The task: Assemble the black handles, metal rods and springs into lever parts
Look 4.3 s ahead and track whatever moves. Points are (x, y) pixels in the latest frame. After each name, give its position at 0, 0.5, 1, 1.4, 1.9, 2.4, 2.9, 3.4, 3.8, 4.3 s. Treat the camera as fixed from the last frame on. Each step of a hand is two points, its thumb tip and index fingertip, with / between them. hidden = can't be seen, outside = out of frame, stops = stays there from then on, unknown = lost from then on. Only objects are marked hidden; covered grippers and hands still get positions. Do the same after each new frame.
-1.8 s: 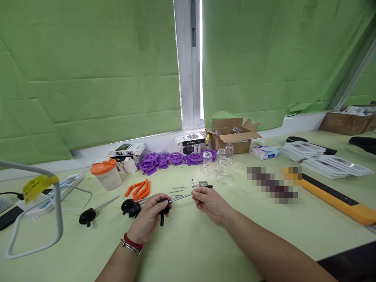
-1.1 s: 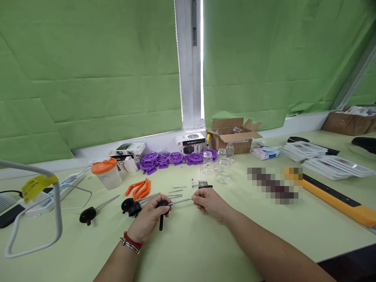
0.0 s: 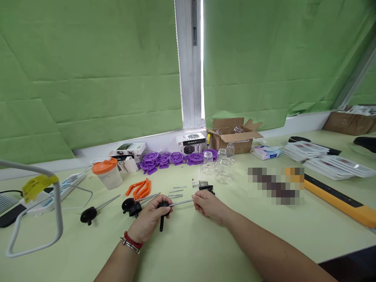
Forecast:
right hand: (193, 196)/(196, 206) (193, 193)/(196, 205) (192, 193)/(196, 203) (194, 190)/(195, 205) (192, 196)/(194, 198) (193, 193)/(194, 205) (192, 197)/(193, 198) (193, 192)/(193, 201) (192, 196)/(193, 198) (192, 193)/(194, 203)

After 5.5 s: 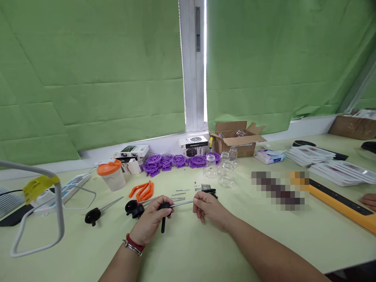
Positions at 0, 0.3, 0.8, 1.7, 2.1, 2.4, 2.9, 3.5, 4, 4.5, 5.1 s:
black handle with metal rod: (167, 207) (167, 207) (167, 208) (165, 208) (165, 208) (165, 208) (165, 208) (162, 211) (118, 201) (120, 224) (121, 227)
left hand: (171, 209)/(173, 205) (172, 210)/(174, 205) (172, 210)/(173, 205) (171, 211)/(173, 205) (171, 210)/(173, 205) (171, 211)/(173, 205) (171, 211)/(173, 205) (169, 213)/(170, 207) (131, 199)/(128, 195) (129, 224)/(132, 218) (128, 221)/(127, 215)

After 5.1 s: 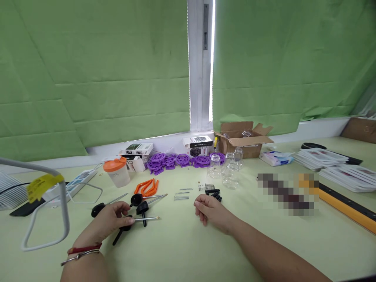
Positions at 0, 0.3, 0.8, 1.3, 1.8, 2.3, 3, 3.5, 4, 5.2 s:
black handle with metal rod: (100, 208) (100, 208) (101, 209) (98, 217) (109, 201) (157, 214) (150, 207) (156, 199) (158, 198) (173, 204)
left hand: (133, 217)/(131, 210) (115, 198)/(110, 199) (110, 209)/(105, 202) (108, 211)/(105, 212) (117, 199)/(113, 194) (163, 215)/(165, 207) (159, 209)/(158, 203) (170, 203)/(165, 199) (170, 204)/(166, 201) (177, 211)/(173, 207)
right hand: (196, 202)/(197, 209) (196, 203)/(197, 210) (196, 203)/(197, 210) (196, 203)/(197, 210) (196, 203)/(197, 210) (196, 202)/(198, 209) (200, 193)/(201, 197) (200, 183)/(200, 185) (192, 182)/(191, 183) (199, 199)/(199, 199)

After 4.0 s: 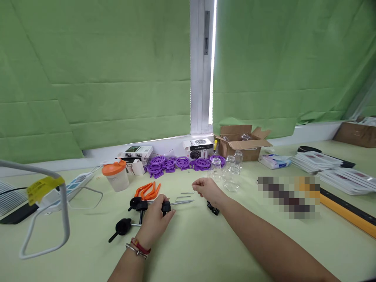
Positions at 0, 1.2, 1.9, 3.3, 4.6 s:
black handle with metal rod: (167, 206) (176, 212) stops
left hand: (173, 209)/(169, 206) (180, 217)/(176, 213) stops
right hand: (194, 186)/(193, 187) (202, 204)/(201, 203) (202, 205)/(201, 207) (200, 200)/(203, 212) (201, 205)/(200, 202)

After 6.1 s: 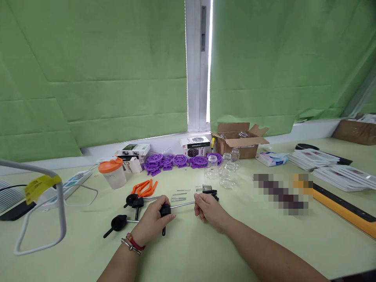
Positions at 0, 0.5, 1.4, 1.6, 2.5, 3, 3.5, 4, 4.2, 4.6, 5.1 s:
right hand: (196, 194)/(197, 209) (197, 192)/(195, 202) (195, 198)/(196, 207) (195, 196)/(197, 209) (195, 198)/(197, 209) (195, 203)/(195, 204) (194, 199)/(196, 210) (194, 201)/(194, 201) (195, 202)/(195, 202) stops

